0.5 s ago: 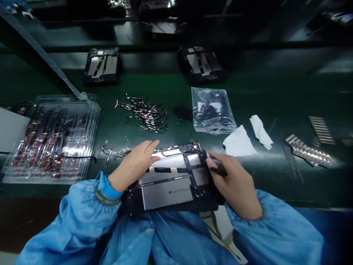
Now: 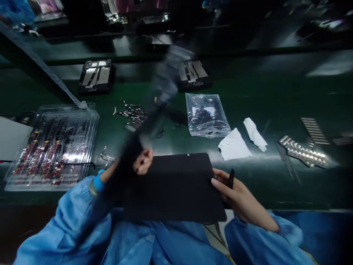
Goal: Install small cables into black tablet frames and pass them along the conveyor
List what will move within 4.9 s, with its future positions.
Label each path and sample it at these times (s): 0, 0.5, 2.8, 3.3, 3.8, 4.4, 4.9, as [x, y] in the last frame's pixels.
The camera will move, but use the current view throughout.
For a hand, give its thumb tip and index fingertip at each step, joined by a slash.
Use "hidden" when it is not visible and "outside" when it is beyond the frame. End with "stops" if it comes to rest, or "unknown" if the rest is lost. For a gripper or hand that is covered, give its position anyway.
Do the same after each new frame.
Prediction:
black tablet frame: [148, 167] [136, 155] [75, 76] stops
black tablet frame: [193, 73] [193, 73] [149, 75] [147, 73] [167, 174] [167, 191] [167, 190]
black tweezers: [231, 179] [230, 181] hidden hidden [258, 163] [234, 140] [226, 136]
thin black flex cable: [80, 163] [80, 163] hidden [102, 144] [105, 158] [113, 155] [120, 151]
right hand: [211, 178]/[205, 172] [210, 175]/[204, 167] [160, 74]/[164, 73] [163, 73]/[169, 83] [262, 143]/[243, 149] [216, 136]/[219, 134] [211, 133]/[211, 132]

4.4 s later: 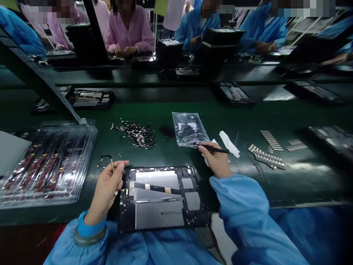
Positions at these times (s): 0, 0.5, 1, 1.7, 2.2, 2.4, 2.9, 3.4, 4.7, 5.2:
black tweezers: [212, 149] [206, 146] [199, 154] [173, 164] [178, 162] [179, 166] [155, 205] [173, 185] hidden [185, 172]
thin black flex cable: [111, 163] [117, 160] [142, 165] [145, 168] [142, 169] [144, 169] [145, 170] [147, 172] hidden hidden
left hand: [127, 164]/[127, 163] [127, 170]/[133, 162] [151, 174]/[154, 168] [156, 177]/[160, 177] [145, 180]/[156, 179] [146, 181]/[157, 180] [154, 188]/[159, 196] [149, 183]/[163, 185] [8, 250]/[8, 253] [14, 246]/[6, 252]
right hand: [199, 146]/[201, 145] [195, 144]/[195, 144] [184, 153]/[185, 156] [166, 161]/[167, 166] [165, 164]/[166, 166] [167, 165]/[168, 168] [156, 187]/[152, 186] [162, 180]/[158, 180] unknown

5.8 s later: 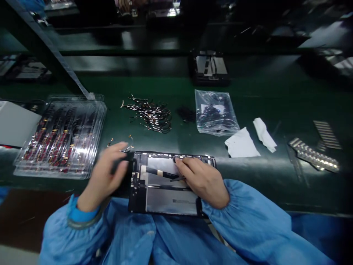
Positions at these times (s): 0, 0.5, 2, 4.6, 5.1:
black tweezers: [179, 178] [179, 178] [187, 184] [232, 180] [210, 171]
left hand: [122, 165]/[126, 158] [166, 166]/[172, 165] [164, 167]/[175, 163] unknown
right hand: [183, 168]/[176, 160] [185, 169]/[177, 160] [192, 171]/[185, 165] [207, 168]/[203, 168] [183, 166]/[185, 170]

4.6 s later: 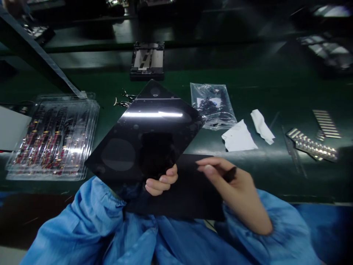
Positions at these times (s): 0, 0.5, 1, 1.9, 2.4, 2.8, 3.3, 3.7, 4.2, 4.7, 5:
black tablet frame: hidden hidden [172, 177] [176, 187] [176, 188] [176, 188] [180, 188] stops
black tweezers: [227, 175] [204, 168] [269, 166] [221, 162] [206, 164] [213, 165] [257, 159] [244, 164] [237, 180] [277, 147] [305, 149]
white cleaning wipe: [239, 138] [239, 138] [239, 138] [239, 138] [239, 138] [239, 138] [239, 138] [239, 138] [239, 138] [239, 138] [253, 140]
right hand: [201, 164]/[199, 164] [176, 163]/[179, 168] [291, 146]/[251, 148] [195, 158]/[199, 154] [186, 162]/[188, 160] [189, 163]/[191, 163] [234, 154]/[234, 155] [217, 158]/[218, 161] [211, 176]/[209, 171] [252, 140]/[256, 140] [264, 140]/[270, 143]

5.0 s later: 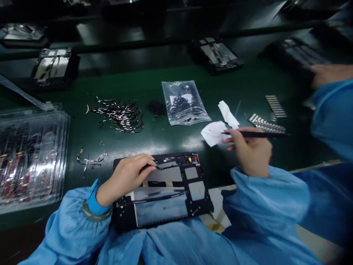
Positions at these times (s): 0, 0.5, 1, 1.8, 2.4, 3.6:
black tweezers: [256, 134] [184, 160] [176, 155] [269, 141] [201, 171] [226, 158]
white cleaning wipe: [215, 133] [158, 174] [158, 174] [217, 137] [201, 146] [201, 146]
right hand: [227, 130]/[233, 132] [165, 166]/[163, 163] [157, 162]/[157, 163] [236, 139]/[239, 137] [180, 170]/[181, 168] [196, 154]/[198, 154]

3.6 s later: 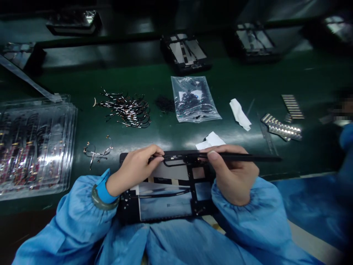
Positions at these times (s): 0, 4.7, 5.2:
black tablet frame: [165, 186] [34, 57] [34, 57]
black tablet frame: [185, 52] hidden [114, 108]
left hand: [161, 159]/[162, 157] [94, 159]/[75, 146] [90, 132]/[95, 123]

